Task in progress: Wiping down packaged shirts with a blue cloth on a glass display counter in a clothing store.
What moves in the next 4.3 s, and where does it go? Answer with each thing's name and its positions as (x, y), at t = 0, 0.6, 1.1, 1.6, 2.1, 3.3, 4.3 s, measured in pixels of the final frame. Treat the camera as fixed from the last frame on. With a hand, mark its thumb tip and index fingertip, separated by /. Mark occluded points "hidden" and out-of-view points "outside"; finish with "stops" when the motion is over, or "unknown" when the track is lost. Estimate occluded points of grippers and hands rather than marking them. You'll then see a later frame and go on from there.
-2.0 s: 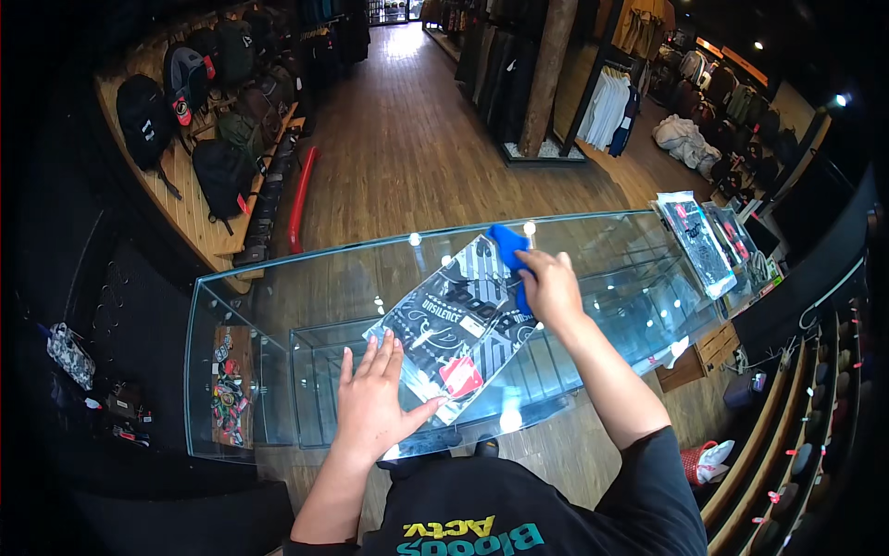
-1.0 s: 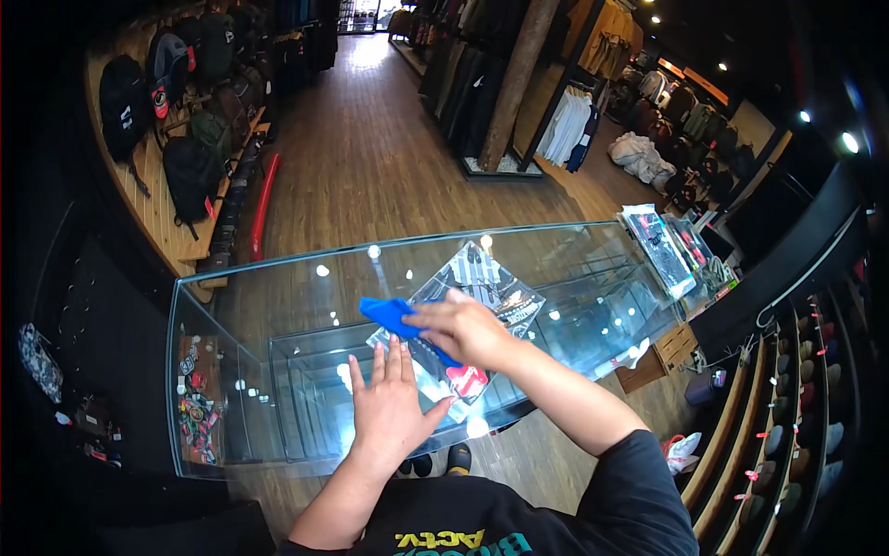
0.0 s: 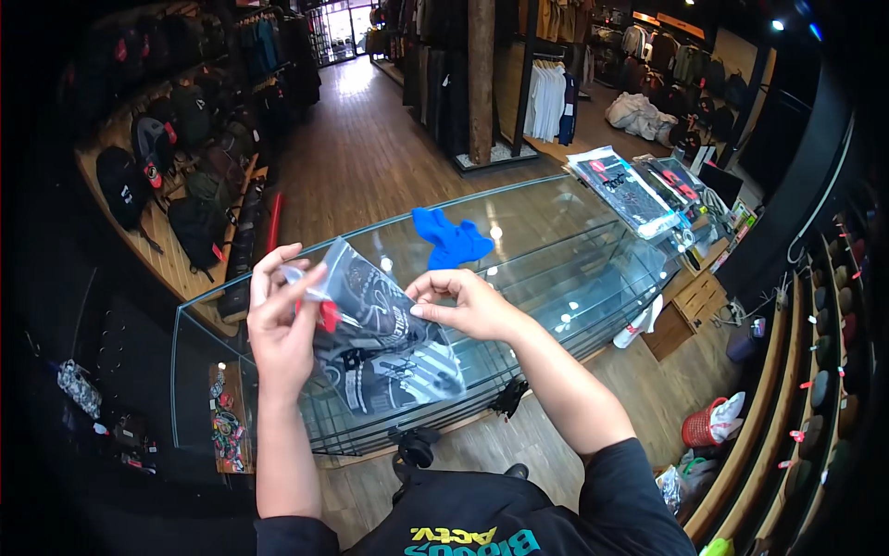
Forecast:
black and grey patterned garment in plastic bag: (378, 334) (614, 310) (643, 211) (617, 204) (612, 201) hidden hidden
left hand: (318, 297)/(324, 267) (558, 307)/(533, 255) (604, 196)/(597, 178) (584, 206)/(579, 186) (582, 204)/(567, 182) outside outside
right hand: (414, 314)/(405, 300) (632, 280)/(628, 272) (667, 207)/(665, 194) (627, 199)/(624, 185) (618, 200)/(618, 185) outside outside

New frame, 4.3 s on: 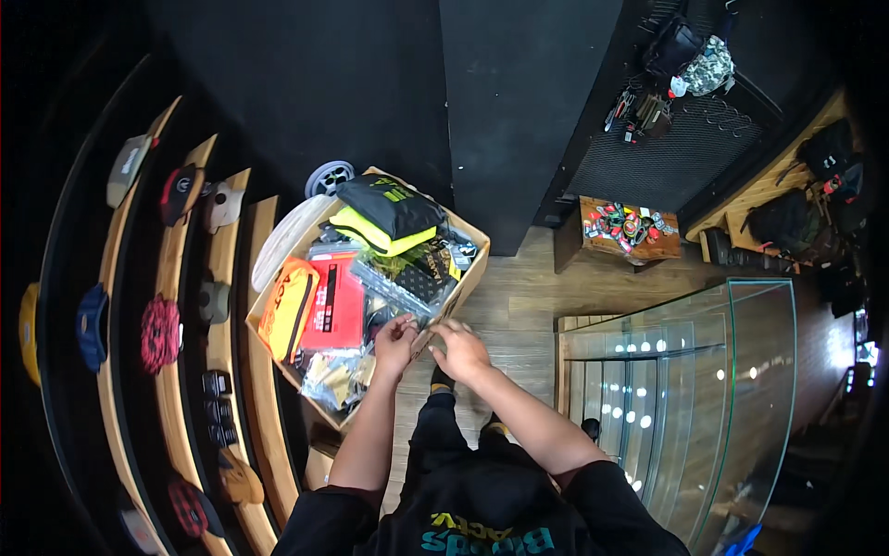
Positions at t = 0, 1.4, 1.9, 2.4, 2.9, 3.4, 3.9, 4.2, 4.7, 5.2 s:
blue cloth: (746, 542) (746, 542) (746, 542) (739, 541) (746, 446) (744, 453) (759, 490) (732, 468) (751, 494) (766, 477)
black and gold patterned garment in plastic bag: (421, 275) (535, 338) (749, 459) (725, 486) (725, 492) (719, 491) (716, 483) (721, 490) stops
left hand: (412, 326)/(409, 315) (508, 354)/(511, 345) (755, 436)/(770, 416) (726, 462)/(750, 443) (693, 482)/(736, 444) (690, 480)/(729, 432) (699, 484)/(742, 431) stops
right hand: (431, 347)/(433, 328) (543, 350)/(547, 324) (753, 517)/(760, 507) (723, 538)/(738, 537) (718, 468)/(740, 447) (712, 479)/(734, 452) (729, 505)/(748, 490) (686, 498)/(720, 468) (708, 522)/(737, 502) (738, 485)/(760, 465)

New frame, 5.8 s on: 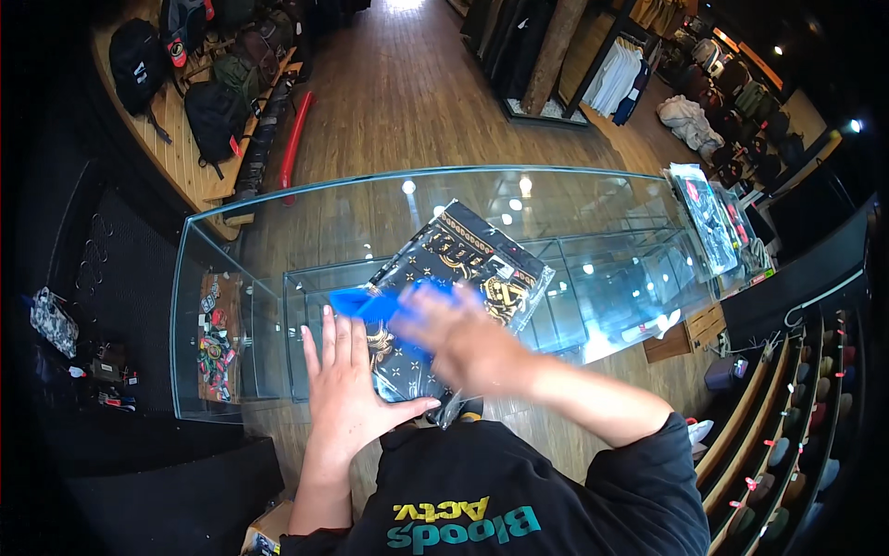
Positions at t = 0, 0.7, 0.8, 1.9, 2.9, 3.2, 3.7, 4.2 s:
blue cloth: (389, 304) (383, 286) (383, 318) (397, 281) (565, 174) (539, 188) (385, 337) (363, 225)
black and gold patterned garment in plastic bag: (456, 295) (459, 294) (451, 295) (440, 310) (405, 286) (396, 292) (402, 280) (383, 294)
left hand: (430, 404)/(350, 319) (432, 400)/(352, 310) (427, 404)/(351, 313) (425, 401)/(345, 311) (307, 292)/(321, 280) (324, 316)/(260, 286) (402, 377)/(387, 357) (425, 381)/(409, 349)
right hand: (441, 356)/(399, 318) (411, 343)/(370, 310) (415, 375)/(366, 348) (405, 334)/(372, 294) (555, 196)/(549, 162) (531, 213)/(518, 179) (421, 347)/(371, 308) (384, 257)/(359, 225)

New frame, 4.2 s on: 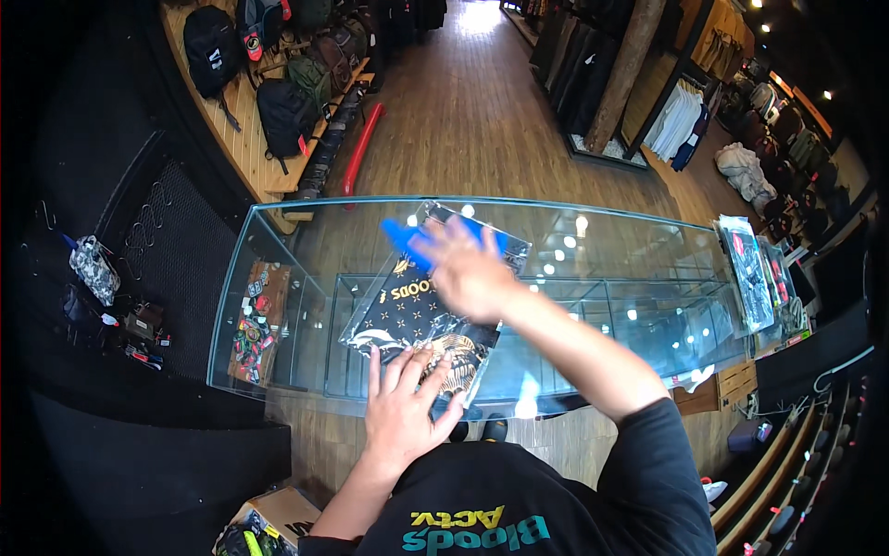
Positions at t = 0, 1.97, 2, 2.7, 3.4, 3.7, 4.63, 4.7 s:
blue cloth: (424, 242) (409, 321) (407, 326) (469, 370) (439, 388) (470, 357) (564, 277) (531, 289)
black and gold patterned garment in plastic bag: (431, 309) (455, 300) (457, 303) (454, 304) (460, 314) (444, 323) (472, 340) (472, 332)
left hand: (457, 397)/(447, 365) (416, 376)/(357, 318) (405, 370)/(351, 316) (455, 423)/(448, 393) (432, 392)/(430, 380) (405, 391)/(400, 388) (441, 412)/(448, 369) (447, 409)/(451, 367)
right hand: (437, 274)/(417, 240) (423, 353)/(397, 324) (409, 380)/(384, 351) (487, 423)/(457, 380) (454, 415)/(442, 376) (500, 358)/(480, 337) (581, 302)/(582, 247) (569, 318)/(548, 270)

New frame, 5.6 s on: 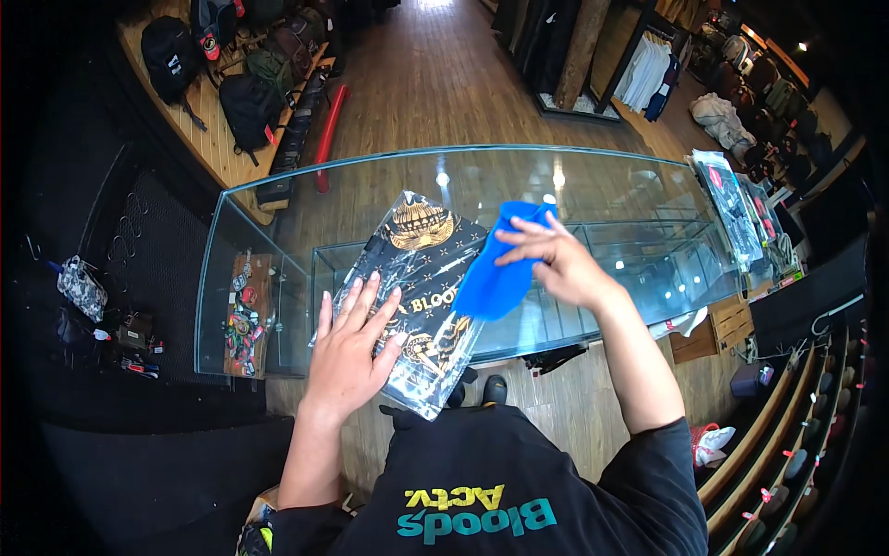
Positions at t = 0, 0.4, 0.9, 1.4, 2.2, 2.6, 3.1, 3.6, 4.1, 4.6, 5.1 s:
blue cloth: (503, 264) (534, 220) stops
black and gold patterned garment in plastic bag: (414, 302) (409, 310) (474, 221) (629, 293) (727, 216) (710, 213) (722, 210) (731, 209) stops
left hand: (398, 340)/(397, 293) (394, 398)/(417, 356) (370, 288)/(258, 219) (578, 303)/(586, 264) (720, 217)/(711, 178) (706, 215)/(688, 170) (705, 208)/(705, 169) (621, 388)/(595, 394) outside outside (336, 555)/(316, 553)
right hand: (539, 269)/(501, 266) (481, 331)/(443, 267) (542, 226)/(534, 200) (649, 309)/(661, 256) (746, 209)/(752, 189) (723, 211)/(727, 200) (726, 211)/(734, 190) (644, 359)/(641, 320) (496, 545)/(461, 548) (398, 551)/(377, 548) (335, 548)/(323, 545)

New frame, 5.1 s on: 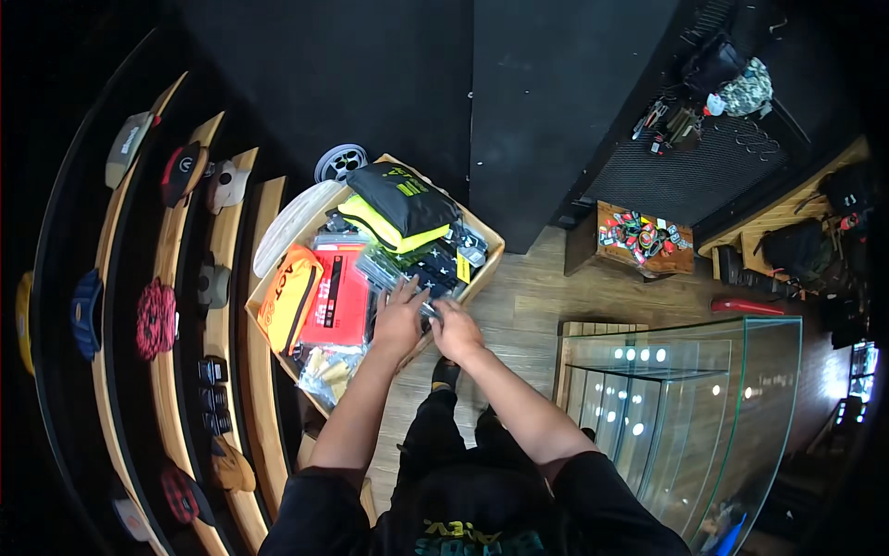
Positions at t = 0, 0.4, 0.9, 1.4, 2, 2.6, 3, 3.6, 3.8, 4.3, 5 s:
blue cloth: (728, 539) (728, 539) (728, 539) (728, 539) (728, 539) (758, 518) (724, 500) (729, 524) (721, 501) (733, 510) (724, 488)
navy skull-print garment in plastic bag: (433, 270) (432, 271) (426, 270) (650, 421) (732, 511) (743, 499) (730, 507) (731, 510) (731, 511) (726, 507) (729, 514)
left hand: (420, 317)/(425, 291) (414, 298)/(422, 294) (407, 243)/(411, 235) (650, 358)/(654, 342) (723, 448)/(733, 462) (698, 512)/(726, 491) (690, 504)/(734, 459) unknown
right hand: (433, 320)/(434, 301) (436, 308)/(434, 300) (430, 293)/(446, 275) (661, 458)/(661, 448) (706, 543)/(716, 538) (728, 537)/(757, 527) (717, 497)/(739, 478) (740, 506)/(754, 500) (709, 489)/(737, 468) (726, 506)/(747, 485) (711, 495)/(735, 477)

